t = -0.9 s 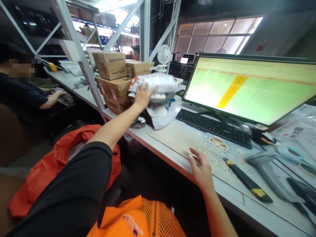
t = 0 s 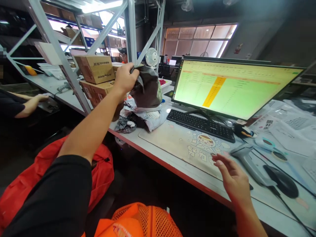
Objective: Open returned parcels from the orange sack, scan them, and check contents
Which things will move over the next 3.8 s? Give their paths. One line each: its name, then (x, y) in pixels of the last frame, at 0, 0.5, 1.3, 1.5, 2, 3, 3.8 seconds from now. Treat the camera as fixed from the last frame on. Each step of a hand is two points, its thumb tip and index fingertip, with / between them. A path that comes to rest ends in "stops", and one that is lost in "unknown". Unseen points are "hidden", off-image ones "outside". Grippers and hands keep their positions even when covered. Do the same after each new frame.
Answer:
dark gray plastic mailer: (147, 88) (180, 143) (177, 147) (178, 146) (178, 147) (177, 146) (171, 138)
gray barcode scanner: (251, 163) (251, 163) (244, 152) (244, 156) (223, 156) (250, 161) (250, 161)
left hand: (139, 73)/(140, 74) (183, 166)/(184, 153) (196, 178)/(192, 158) (208, 187)/(201, 163) (204, 193)/(201, 171) (172, 175)/(188, 167) (158, 128)/(157, 126)
right hand: (216, 158)/(215, 155) (229, 155)/(227, 150) (229, 148)/(239, 146) (239, 167)/(247, 163) (223, 166)/(225, 167) (225, 143)/(224, 136) (216, 152)/(220, 146)

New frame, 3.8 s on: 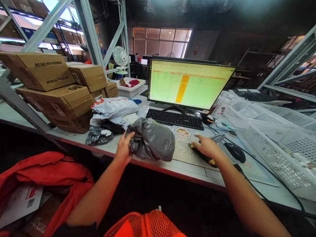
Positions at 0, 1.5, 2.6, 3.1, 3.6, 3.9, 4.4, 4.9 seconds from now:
dark gray plastic mailer: (151, 140) (146, 152) (141, 165) hidden hidden hidden hidden hidden
clear zip pouch with pale blue trim: hidden hidden (150, 182) (176, 201) (168, 151) (147, 151) (155, 154) (163, 215)
beige adhesive bra: hidden hidden (150, 183) (174, 205) (168, 154) (145, 154) (155, 156) (160, 221)
left hand: (136, 132)/(135, 130) (161, 157)/(162, 157) (144, 166)/(147, 162) (155, 196)/(157, 166) (154, 150)/(152, 140) (138, 156)/(141, 154) (148, 162)/(150, 157) (156, 227)/(167, 167)
right hand: (192, 142)/(194, 136) (163, 150)/(157, 144) (156, 156)/(155, 162) unknown

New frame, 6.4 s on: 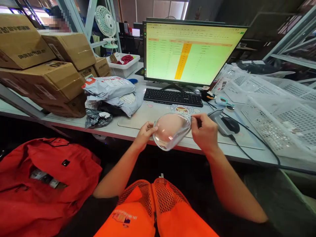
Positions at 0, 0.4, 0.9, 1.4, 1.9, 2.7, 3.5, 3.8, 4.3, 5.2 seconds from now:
clear zip pouch with pale blue trim: (171, 130) (159, 192) (156, 188) (156, 185) (162, 149) (168, 118) (163, 115) (143, 111) stops
beige adhesive bra: (170, 129) (155, 195) (153, 195) (153, 193) (161, 151) (169, 121) (193, 118) (201, 117) (176, 127) (167, 132)
left hand: (160, 125)/(154, 127) (163, 169)/(168, 162) (163, 166)/(164, 168) (151, 160)/(155, 164) (168, 141)/(168, 131) (182, 100)/(176, 109) (170, 101)/(163, 109) (169, 109)/(167, 109) (173, 132)/(174, 121) (167, 142)/(174, 128)
right hand: (191, 119)/(188, 120) (164, 158)/(164, 162) (166, 166)/(168, 171) (174, 206)/(176, 218) (175, 137)/(173, 128) (177, 115)/(175, 118) unknown

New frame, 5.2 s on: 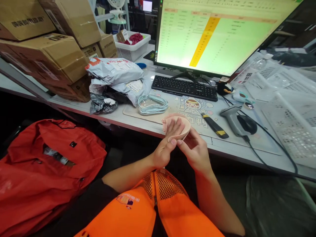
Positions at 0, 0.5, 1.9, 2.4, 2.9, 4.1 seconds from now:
beige adhesive bra: (177, 127) (172, 133) (165, 130) (164, 131) (164, 130) (192, 124)
left hand: (176, 139)/(186, 123) (159, 126)/(172, 121) (135, 100)/(141, 102) (137, 104)/(141, 103) (136, 107)/(142, 104) (165, 114)/(162, 96)
right hand: (177, 138)/(180, 121) (186, 135)/(183, 134) (176, 148)/(175, 140) (180, 148)/(177, 139) (182, 144)/(178, 138) (196, 127)/(198, 121)

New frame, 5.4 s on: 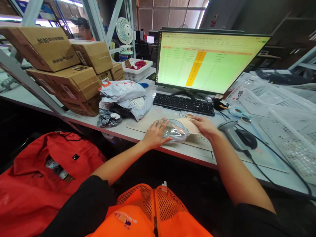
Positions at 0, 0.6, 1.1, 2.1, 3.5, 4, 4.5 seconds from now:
clear zip pouch with pale blue trim: (174, 130) (180, 133) (181, 136) (172, 135) (166, 135) (167, 142) (179, 177)
beige adhesive bra: (188, 126) (178, 134) (181, 137) (171, 136) (165, 137) (167, 143) (178, 176)
left hand: (173, 139)/(168, 121) (180, 139)/(171, 121) (170, 132)/(167, 131) (166, 133)/(167, 125) (157, 133)/(154, 124) (158, 139)/(157, 133) (171, 177)/(180, 165)
right hand: (187, 120)/(186, 121) (177, 126)/(175, 126) (177, 133)/(178, 133) (182, 131)/(181, 125) (186, 147)/(180, 145) (192, 147)/(186, 146) (192, 147)/(187, 149)

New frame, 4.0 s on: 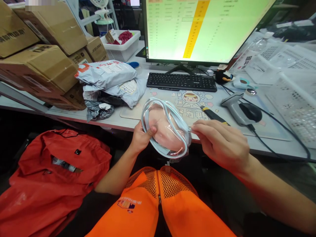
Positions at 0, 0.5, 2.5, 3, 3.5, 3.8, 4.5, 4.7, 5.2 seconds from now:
clear zip pouch with pale blue trim: (166, 128) (182, 164) (178, 189) (165, 174) (168, 184) (165, 184) (166, 162) (161, 162) (162, 140)
beige adhesive bra: (165, 130) (180, 165) (176, 192) (165, 174) (168, 187) (164, 186) (165, 164) (160, 164) (162, 139)
left hand: (155, 126)/(154, 119) (173, 166)/(182, 151) (155, 186)/(163, 186) (148, 176)/(155, 176) (159, 178)/(165, 178) (158, 185)/(157, 158) (154, 166)/(150, 141) (157, 165)/(154, 142) (155, 127)/(152, 117)
right hand: (196, 131)/(188, 132) (195, 133)/(189, 136) (200, 199)/(191, 198) (187, 183)/(182, 186) (176, 181)/(172, 181) (182, 183)/(177, 181) (182, 162)/(179, 161) (178, 165)/(174, 163) (227, 113)/(227, 110)

